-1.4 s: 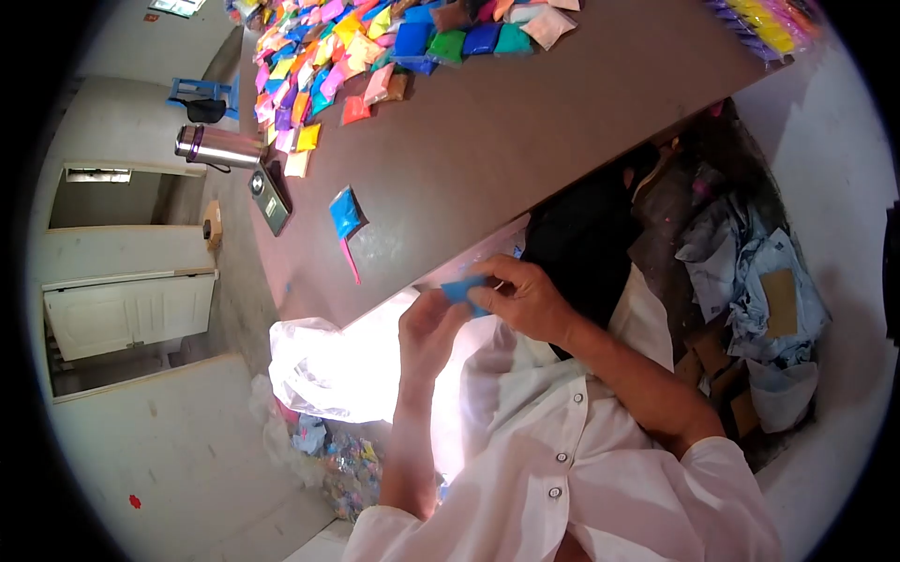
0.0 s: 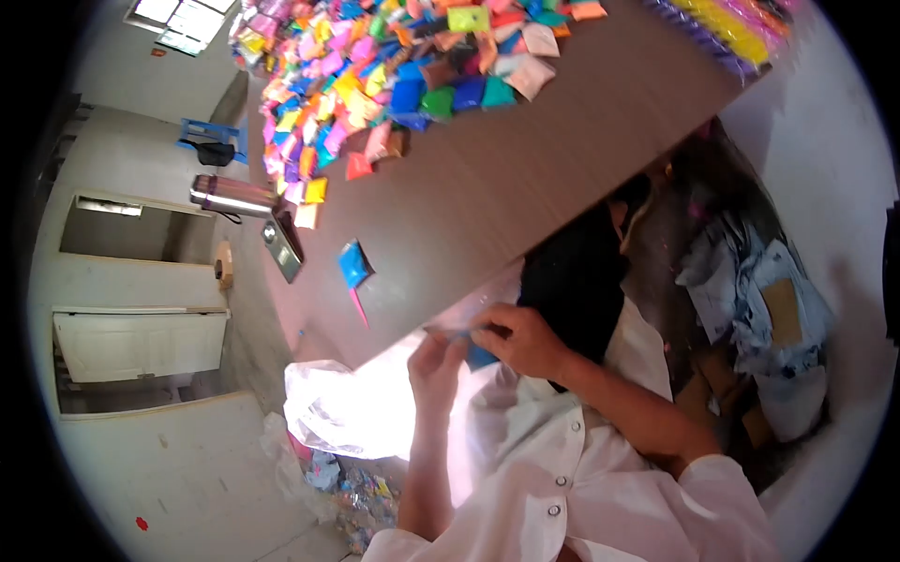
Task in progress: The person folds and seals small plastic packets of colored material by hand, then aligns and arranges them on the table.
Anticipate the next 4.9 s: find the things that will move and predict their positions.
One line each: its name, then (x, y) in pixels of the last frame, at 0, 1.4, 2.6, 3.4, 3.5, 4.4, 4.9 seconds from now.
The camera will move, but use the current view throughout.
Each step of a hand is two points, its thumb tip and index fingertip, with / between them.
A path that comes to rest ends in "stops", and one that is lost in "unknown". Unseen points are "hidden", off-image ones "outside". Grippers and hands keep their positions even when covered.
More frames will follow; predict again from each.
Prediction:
left hand: (460, 342)/(461, 335) (441, 337)/(445, 330) (459, 353)/(460, 348) (471, 343)/(471, 340) (478, 346)/(478, 342) (481, 340)/(480, 331) (468, 339)/(472, 336)
right hand: (477, 337)/(470, 324) (471, 359)/(465, 343) (467, 337)/(467, 328) (474, 333)/(470, 324) (476, 333)/(472, 324) (485, 330)/(478, 322) (485, 335)/(480, 332)

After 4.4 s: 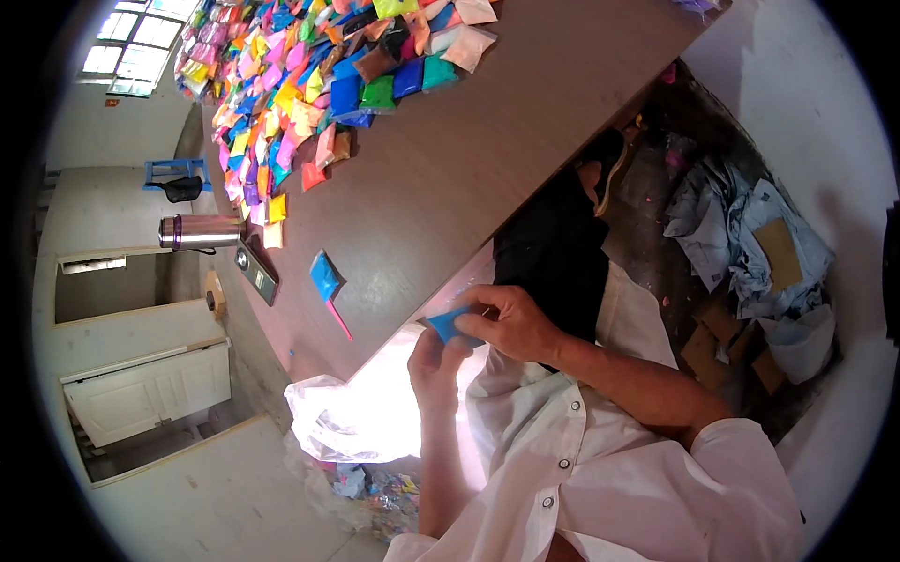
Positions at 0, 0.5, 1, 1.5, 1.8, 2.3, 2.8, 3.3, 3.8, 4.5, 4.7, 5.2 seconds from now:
blue plastic packet: (454, 327) (455, 337) (459, 340) (459, 341) (462, 337) (414, 257) (415, 247) (417, 246) (417, 244) (411, 248) (414, 246) (353, 252)
left hand: (461, 334)/(459, 324) (448, 335)/(452, 331) (442, 333)/(447, 332) (446, 333)/(451, 329) (441, 335)/(444, 331) (307, 340)/(312, 336) (315, 333)/(312, 331) (316, 331)/(314, 330) unknown
right hand: (462, 324)/(453, 316) (462, 329)/(457, 326) (462, 330)/(457, 326) (458, 325)/(455, 322) (457, 321)/(453, 318) (401, 257)/(401, 243) (418, 286)/(397, 250) (422, 286)/(395, 251) (427, 273)/(399, 248) (419, 281)/(393, 254) (421, 278)/(393, 255) (355, 268)/(336, 260)

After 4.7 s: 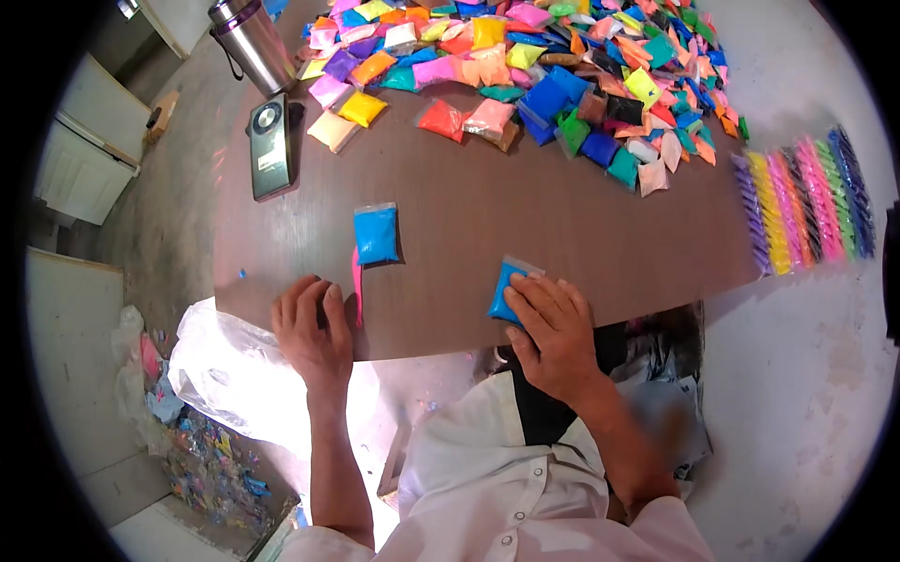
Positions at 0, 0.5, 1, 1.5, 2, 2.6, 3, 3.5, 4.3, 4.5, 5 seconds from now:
blue plastic packet: (515, 291) (448, 245) (418, 232) stops
blue plastic packet: hidden hidden hidden hidden hidden hidden hidden (668, 136) (588, 291) (535, 329) (548, 357)
left hand: (332, 291)/(326, 287) (331, 292)/(323, 287) (330, 293)/(324, 287) (329, 293)/(324, 290) (328, 293)/(324, 290) (327, 293)/(323, 291) (326, 292)/(320, 290) (342, 286)/(328, 286) (471, 330)/(469, 313) (533, 327)/(537, 324) (539, 344)/(538, 343)
right hand: (517, 330)/(514, 294) (460, 272)/(447, 247) (431, 256)/(417, 231) (436, 261)/(420, 231) (435, 260)/(420, 231) (568, 162)/(572, 134) (669, 152)/(674, 147) (668, 144)/(670, 146) (614, 316)/(609, 324) (563, 347)/(553, 353) (562, 349)/(555, 340)

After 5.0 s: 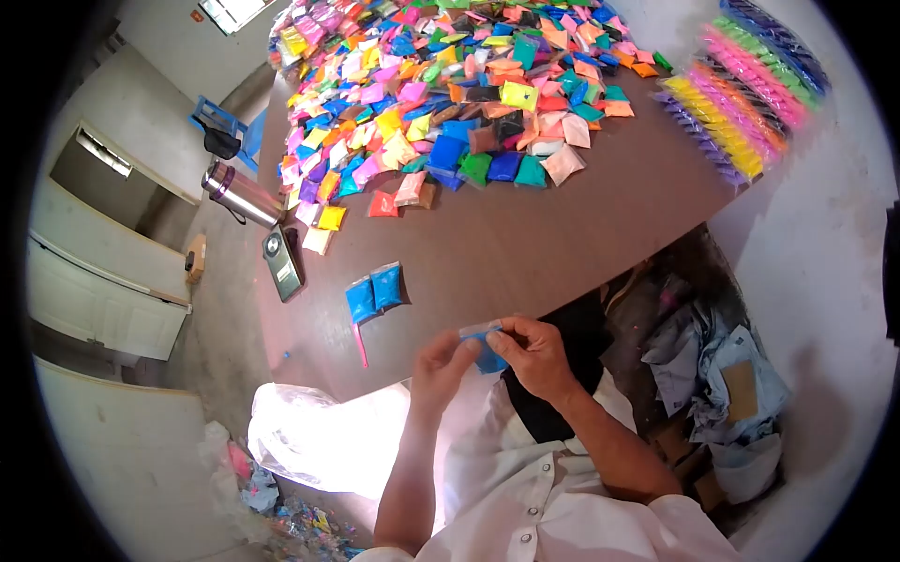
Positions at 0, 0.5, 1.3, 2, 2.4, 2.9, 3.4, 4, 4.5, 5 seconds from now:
blue plastic packet: (487, 347) (489, 338) (480, 320) (465, 288) (460, 288) (507, 240) (511, 231) (523, 231) (537, 228) (532, 226)
left hand: (474, 338)/(480, 340) (486, 342)/(488, 335) (479, 341)/(479, 331) (396, 312)/(382, 296) (419, 302)/(405, 286) (472, 228)/(489, 239) (489, 234)/(502, 250) (479, 228)/(498, 243) (487, 236)/(498, 250) (432, 208)/(489, 226)
right hand: (490, 336)/(487, 332) (495, 329)/(496, 320) (490, 314)/(487, 302) (471, 277)/(473, 278) (468, 278)/(468, 274) (519, 226)/(509, 227) (529, 222)/(524, 220) (540, 217)/(530, 221) (555, 214)/(544, 215) (554, 213)/(542, 218)

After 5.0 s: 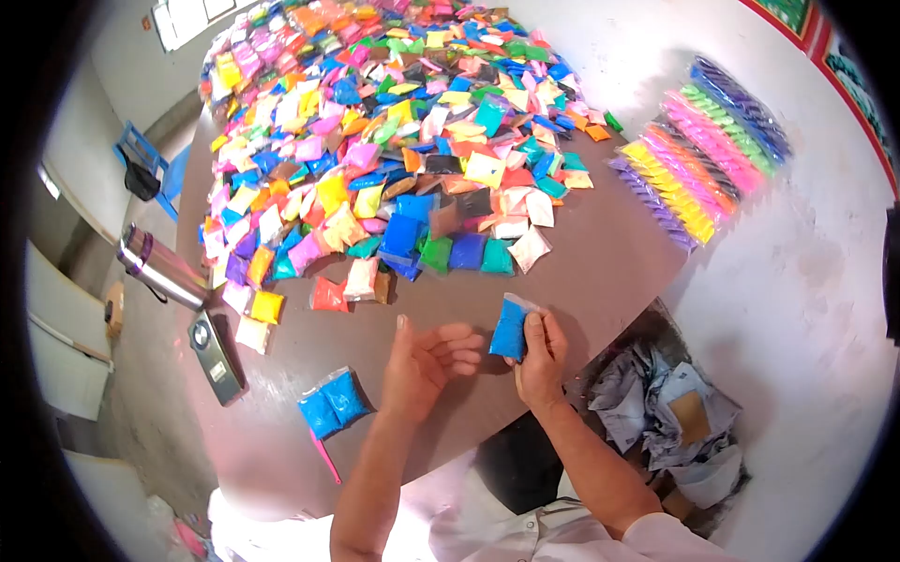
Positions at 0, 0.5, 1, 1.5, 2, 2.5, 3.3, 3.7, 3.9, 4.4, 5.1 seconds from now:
blue plastic packet: (512, 327) (498, 333) (495, 339) (491, 342) (488, 374) (484, 477) (493, 484) (485, 483) (484, 482) stops
left hand: (402, 314)/(467, 331) (419, 499)/(454, 484) (296, 530)/(326, 482) (405, 506)/(413, 492) (471, 484)/(463, 462) (466, 473)/(461, 467) (480, 477)/(474, 475) (475, 475)/(470, 472) (477, 475)/(468, 470) (469, 477)/(465, 481) (473, 477)/(467, 478)
right hand: (536, 312)/(522, 318) (520, 320)/(511, 333) (518, 323)/(505, 329) (510, 329)/(502, 329) (505, 356)/(496, 354) (500, 477)/(490, 464) (497, 493)/(493, 480) (497, 490)/(492, 477) (503, 484)/(498, 476) (499, 487)/(492, 473) (507, 475)/(499, 468)

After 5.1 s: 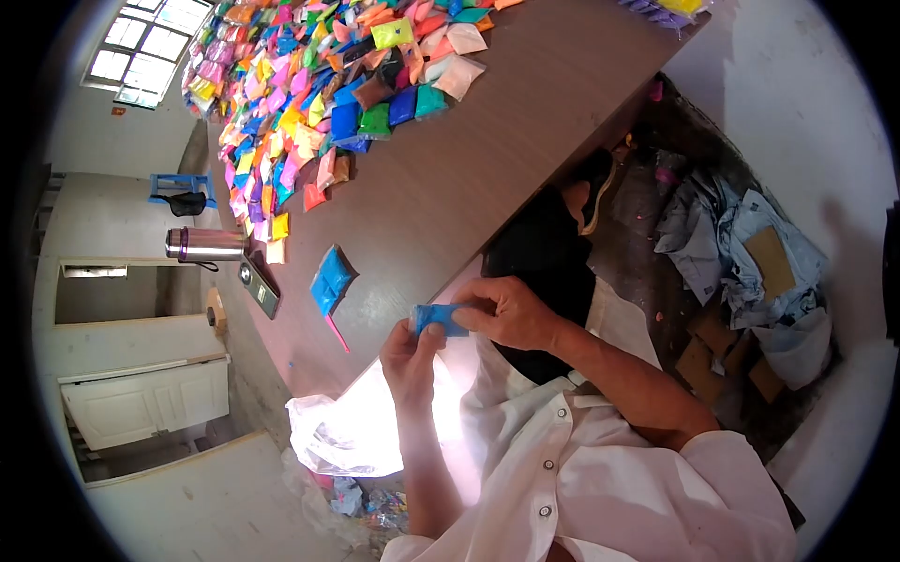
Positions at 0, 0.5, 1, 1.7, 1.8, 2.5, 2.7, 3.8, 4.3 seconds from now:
left hand: (433, 325)/(432, 327) (432, 329)/(433, 325) (427, 327)/(431, 326) (452, 324)/(460, 315) (454, 324)/(463, 319) (453, 322)/(453, 314) (441, 325)/(445, 318) (427, 320)/(434, 321) (407, 322)/(417, 321)
right hand: (458, 318)/(453, 311) (456, 318)/(451, 312) (457, 310)/(453, 308) (454, 309)/(447, 303) (456, 305)/(447, 299) (457, 305)/(451, 297) (456, 305)/(452, 298) (455, 325)/(442, 313) (433, 313)/(426, 307)

